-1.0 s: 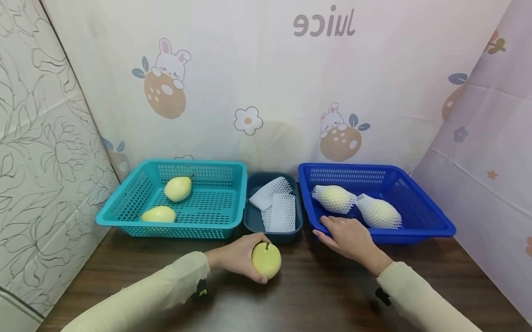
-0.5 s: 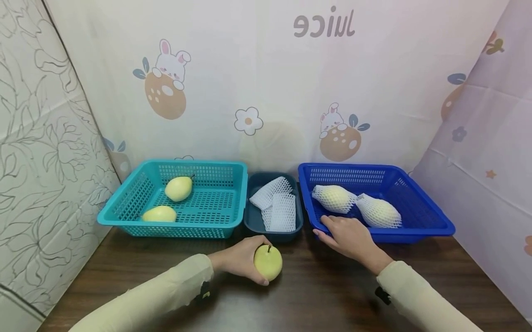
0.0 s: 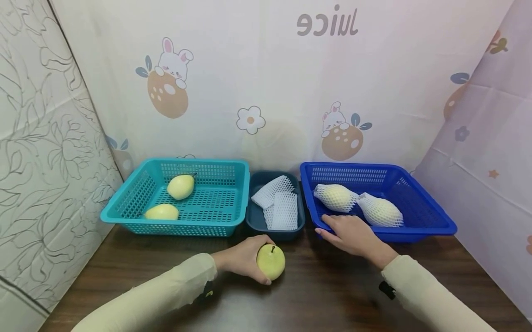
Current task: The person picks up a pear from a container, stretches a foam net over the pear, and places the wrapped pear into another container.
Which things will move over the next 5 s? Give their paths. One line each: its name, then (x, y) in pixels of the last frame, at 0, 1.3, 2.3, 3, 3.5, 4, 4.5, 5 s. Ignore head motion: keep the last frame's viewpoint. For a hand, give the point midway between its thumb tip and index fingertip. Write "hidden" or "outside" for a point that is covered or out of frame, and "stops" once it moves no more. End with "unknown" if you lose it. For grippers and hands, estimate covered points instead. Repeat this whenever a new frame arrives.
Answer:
white foam net sleeve: (285, 211) (285, 211) (284, 211) (284, 210) (287, 199) (295, 199) (294, 214) (290, 217)
left hand: (281, 266) (281, 267) (280, 267) (280, 266) (281, 267) (282, 267) (281, 264) (269, 230)
right hand: (328, 230) (287, 188) (290, 193) (291, 191) (304, 181) (314, 183) (318, 202) (319, 206)

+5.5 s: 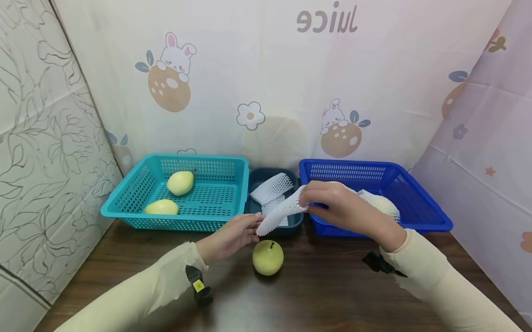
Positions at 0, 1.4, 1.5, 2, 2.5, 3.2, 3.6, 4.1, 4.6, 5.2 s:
white foam net sleeve: (282, 211) (282, 202) (285, 204) (279, 211) (272, 214) (272, 230) (269, 245) (269, 250) (269, 252) (268, 256)
left hand: (273, 219) (274, 194) (276, 194) (278, 201) (277, 209) (268, 217) (265, 231) (263, 238) stops
right hand: (312, 211) (298, 198) (290, 202) (285, 204) (290, 203) (290, 221) (285, 236) (287, 246) (288, 248) (285, 252)

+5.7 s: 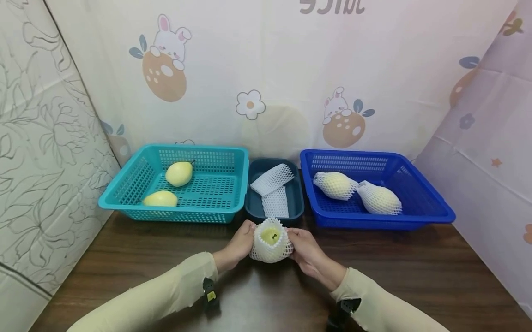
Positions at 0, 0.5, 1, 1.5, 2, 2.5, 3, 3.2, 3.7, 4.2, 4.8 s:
yellow pear: (271, 243) (269, 235) (271, 230) (272, 231) (269, 232) (275, 233) (274, 235) (275, 234) (306, 202) (345, 163) (340, 182)
white foam net sleeve: (271, 244) (269, 236) (271, 233) (272, 235) (269, 236) (275, 237) (274, 238) (275, 237) (306, 206) (345, 166) (337, 181)
left hand: (263, 229) (262, 226) (269, 222) (272, 221) (271, 222) (274, 225) (275, 226) (276, 227) (260, 210) (237, 194) (242, 212)
right hand: (288, 234) (287, 223) (288, 217) (286, 218) (290, 213) (280, 233) (280, 235) (281, 234) (311, 203) (351, 166) (349, 182)

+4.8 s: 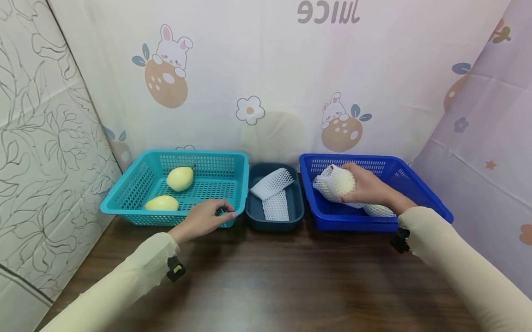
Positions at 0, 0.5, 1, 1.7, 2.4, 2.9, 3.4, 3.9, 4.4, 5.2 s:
yellow pear: (338, 184) (332, 196) (331, 201) stops
white foam net sleeve: (336, 184) (330, 195) (329, 201) stops
left hand: (242, 215) (242, 216) (242, 216) (242, 216) (243, 217) (242, 217) (239, 214) (211, 170) (203, 154) (191, 168)
right hand: (347, 185) (341, 198) (338, 203) (335, 194) (324, 217) (325, 218) stops

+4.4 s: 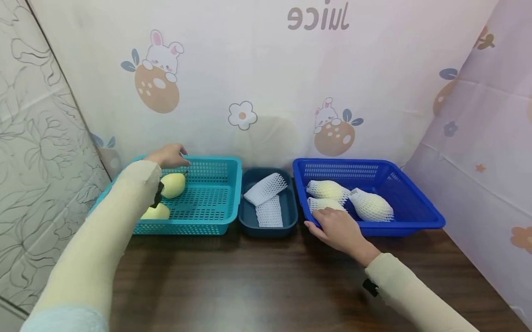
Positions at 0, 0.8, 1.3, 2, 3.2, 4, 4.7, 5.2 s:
yellow pear: (172, 185) (175, 184) (177, 185) (177, 178) (231, 189) (262, 252) (264, 265) (262, 268)
left hand: (195, 159) (183, 174) (181, 184) (183, 179) (243, 188) (275, 252) (277, 269) (275, 271)

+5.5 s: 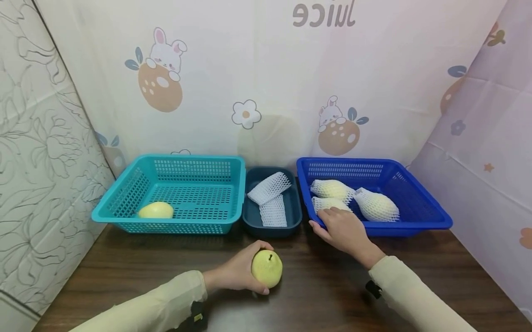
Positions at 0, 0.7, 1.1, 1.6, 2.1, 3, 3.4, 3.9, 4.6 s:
right hand: (325, 224) (324, 225) (318, 195) (298, 172) (289, 169) (283, 178) (283, 179) (284, 176) (278, 166)

